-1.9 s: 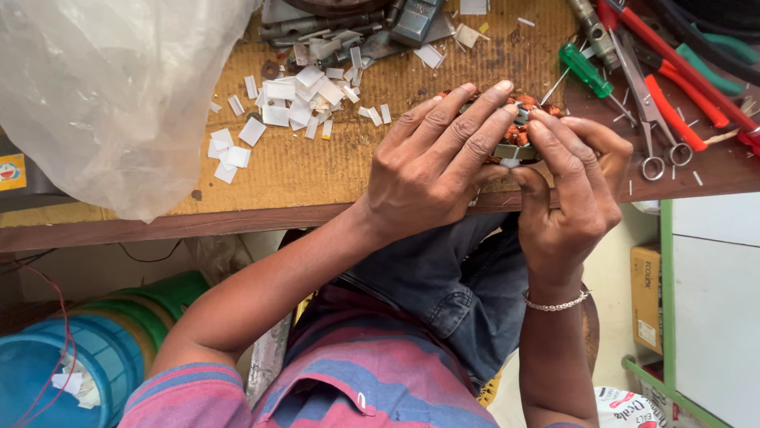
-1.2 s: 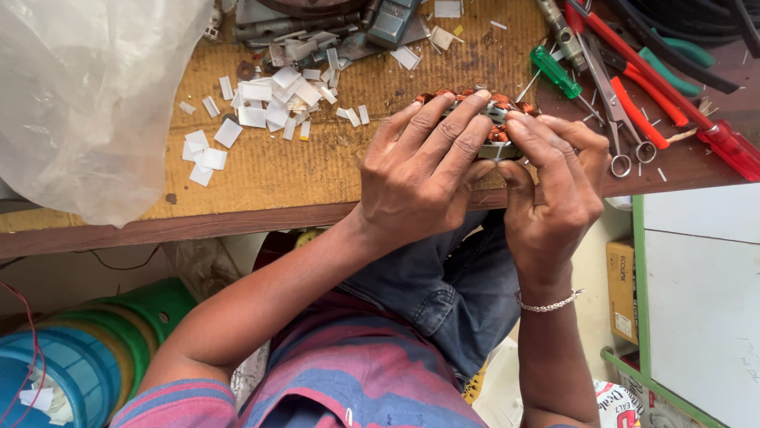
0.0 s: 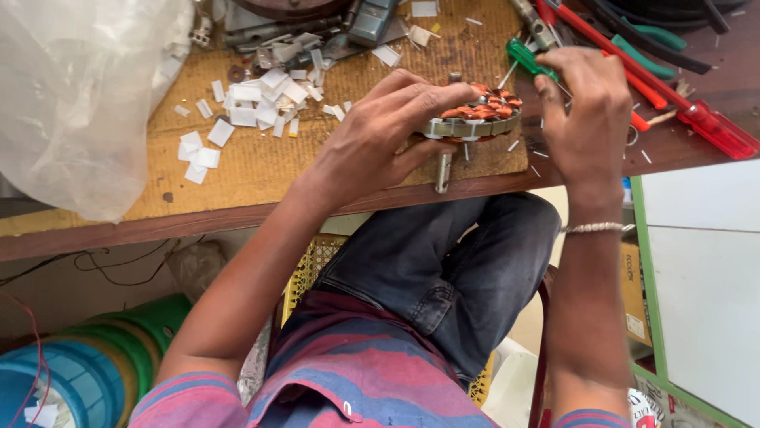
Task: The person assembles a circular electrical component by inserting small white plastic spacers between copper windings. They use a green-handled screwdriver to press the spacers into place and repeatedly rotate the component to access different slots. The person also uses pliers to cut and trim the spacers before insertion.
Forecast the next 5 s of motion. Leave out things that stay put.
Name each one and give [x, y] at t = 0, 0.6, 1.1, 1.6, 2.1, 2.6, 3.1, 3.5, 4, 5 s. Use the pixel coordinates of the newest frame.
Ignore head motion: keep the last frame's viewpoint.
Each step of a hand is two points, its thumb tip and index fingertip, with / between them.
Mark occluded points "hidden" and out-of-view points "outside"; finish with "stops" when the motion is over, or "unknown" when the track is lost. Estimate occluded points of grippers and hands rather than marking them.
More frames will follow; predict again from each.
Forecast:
copper-wound stator with shaft: [465, 117] [463, 121] [465, 116] [452, 117] [455, 105] [476, 115] [448, 115] [448, 97] [453, 104] [433, 75]
green-handled screwdriver: [538, 68] [614, 82] [638, 122] [553, 93] [524, 80] stops
left hand: [453, 153]/[471, 87] [465, 160]/[475, 115] [469, 168]/[478, 92] [436, 156]/[457, 105] [454, 135]/[473, 91] [476, 133]/[514, 46] [437, 146]/[473, 81] [448, 117]/[463, 76] [444, 131]/[487, 75] [351, 141]/[331, 96]
right hand: [538, 70]/[539, 48] [583, 87]/[602, 70] [642, 120]/[644, 99] [609, 65]/[620, 63] [492, 134]/[520, 99] [507, 124]/[527, 98] [473, 137]/[496, 96] [455, 148]/[482, 114] [471, 148]/[477, 127] [624, 147]/[622, 131]

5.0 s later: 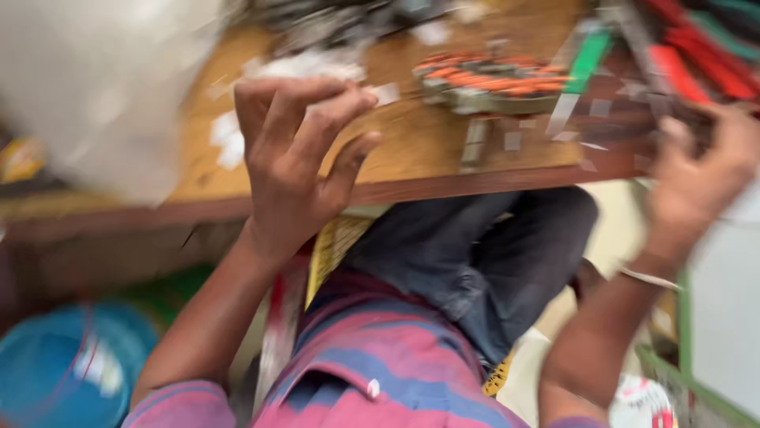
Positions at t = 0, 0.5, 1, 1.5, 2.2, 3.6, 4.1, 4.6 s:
steel scissors: [651, 77] [598, 138] [546, 197] [496, 254] [471, 249] [456, 250] [625, 204] [598, 108]
small white plastic spacer: hidden [231, 162] [234, 199] [486, 198] [463, 193] [458, 211] [431, 174] [432, 199]
left hand: [376, 147]/[357, 101] [273, 216]/[222, 171] [237, 203]/[222, 193] [480, 192]/[486, 184] [453, 186]/[456, 184] [452, 205]/[456, 203] [422, 178]/[432, 152] [422, 200]/[424, 190]

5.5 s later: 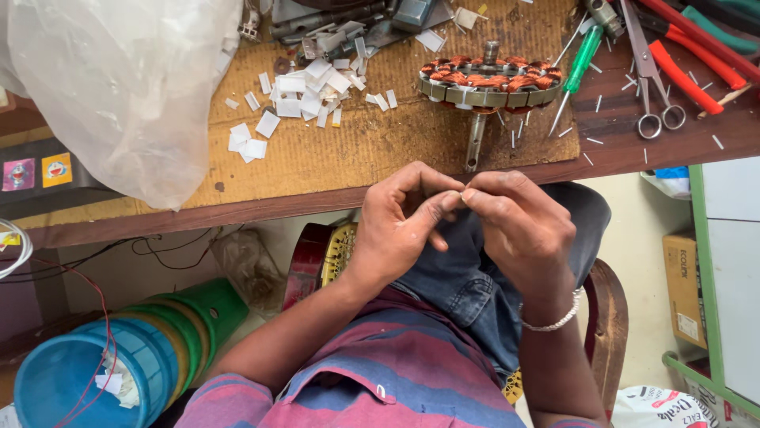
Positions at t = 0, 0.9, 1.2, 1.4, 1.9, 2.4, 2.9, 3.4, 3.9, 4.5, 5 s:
copper-wound stator with shaft: [489, 83] [489, 83] [489, 83] [489, 83] [489, 83] [489, 83] [489, 83] [489, 83] [493, 69] [485, 53] [473, 48]
small white plastic spacer: [463, 193] [488, 183] [480, 192] [481, 203] [481, 224] [461, 187] [478, 213] [511, 201] [542, 76] [527, 52] [502, 38]
left hand: [453, 196]/[460, 190] [468, 196]/[476, 183] [461, 204]/[475, 188] [468, 208]/[469, 200] [465, 226]/[468, 220] [449, 192]/[454, 182] [467, 233]/[480, 204] [481, 228]/[490, 181] [499, 89]/outside [492, 74]/[526, 11] [492, 32]/outside
right hand: [474, 194]/[473, 193] [485, 189]/[505, 174] [480, 189]/[494, 192] [480, 198]/[493, 199] [478, 214]/[499, 210] [465, 184]/[471, 178] [489, 208]/[489, 201] [524, 199]/[521, 193] [547, 66]/[564, 69] [545, 54]/[547, 46] [522, 43]/[524, 32]

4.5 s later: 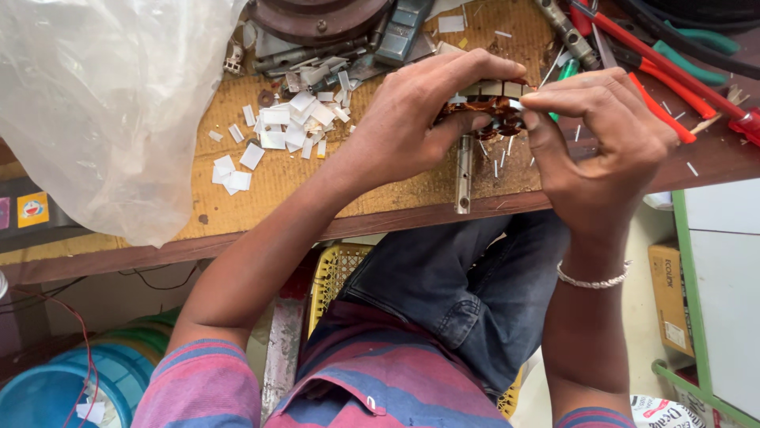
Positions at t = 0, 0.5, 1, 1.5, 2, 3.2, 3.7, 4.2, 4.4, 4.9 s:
copper-wound stator with shaft: [475, 97] [458, 95] [472, 101] [464, 110] [467, 140] [486, 162] [470, 169] [454, 160] [451, 157] [445, 157]
small white plastic spacer: [515, 105] [492, 94] [508, 117] [503, 116] [508, 152] hidden [477, 196] [483, 194] [483, 190] [480, 181]
left hand: [482, 121]/[514, 69] [482, 90]/[505, 30] [493, 129]/[496, 89] [497, 129]/[485, 92] [500, 175]/[512, 129] [492, 195]/[490, 149] [471, 199]/[464, 155] [481, 194]/[471, 155] [481, 190]/[471, 154] [473, 189]/[462, 153]
right hand: [532, 106]/[534, 101] [511, 98]/[512, 90] [524, 121]/[529, 113] [515, 126]/[513, 120] [505, 149]/[526, 141] [489, 189]/[502, 151] [473, 200]/[498, 158] [474, 195]/[495, 159] [473, 189]/[493, 156] [474, 184]/[492, 159]

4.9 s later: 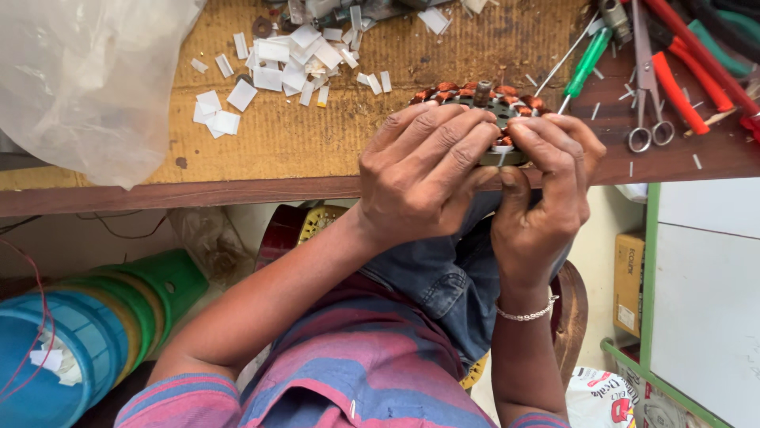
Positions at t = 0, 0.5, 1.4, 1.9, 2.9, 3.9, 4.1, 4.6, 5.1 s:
copper-wound stator with shaft: [481, 122] [489, 132] [505, 81] [508, 78] [511, 91] [524, 87] [526, 97] [517, 103] [506, 100]
green-handled screwdriver: [582, 74] [582, 74] [582, 74] [582, 74] [582, 74] [582, 74] [582, 74] [719, 187] [612, 199]
left hand: [491, 165]/[488, 121] [487, 177]/[511, 147] [497, 109]/[535, 53] [489, 120]/[496, 115] [505, 136]/[518, 60] [476, 123]/[531, 42] [488, 133]/[545, 71] [506, 152]/[550, 91] [502, 144]/[544, 80]
right hand: [496, 159]/[519, 133] [491, 172]/[532, 138] [514, 93]/[549, 61] [529, 81]/[550, 74] [528, 106]/[550, 64] [636, 88]/[654, 77] [597, 73]/[644, 43] outside [594, 199]/[675, 194]

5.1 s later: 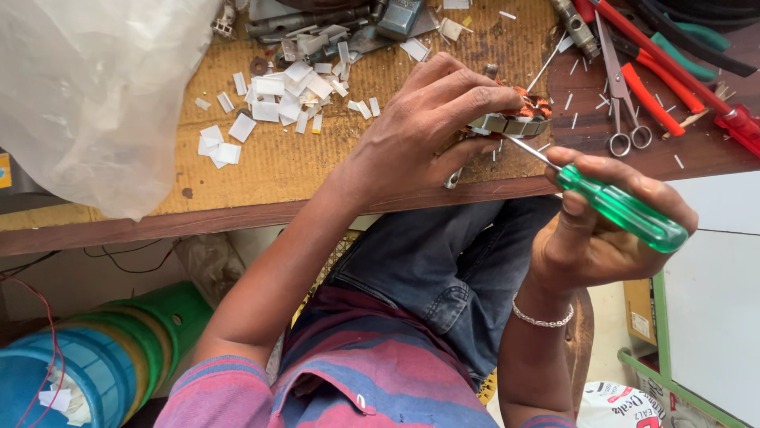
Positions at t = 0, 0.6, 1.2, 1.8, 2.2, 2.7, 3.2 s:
copper-wound stator with shaft: [489, 113] [491, 114] [490, 112] [494, 111] [492, 105] [476, 95] [473, 67]
green-handled screwdriver: [594, 194] [558, 196] [598, 202] [588, 139] [588, 137] [668, 120] [554, 31]
left hand: [490, 152]/[521, 94] [496, 149]/[521, 95] [498, 145]/[516, 84] [492, 145]/[518, 89] [492, 141]/[508, 89] [499, 141]/[536, 78] [490, 89]/[511, 43]
right hand: [576, 194]/[645, 184] [538, 196]/[586, 163] [570, 190]/[611, 169] [546, 127]/[586, 106] [574, 122]/[597, 99] [667, 119]/[673, 104] [623, 69]/[635, 62]

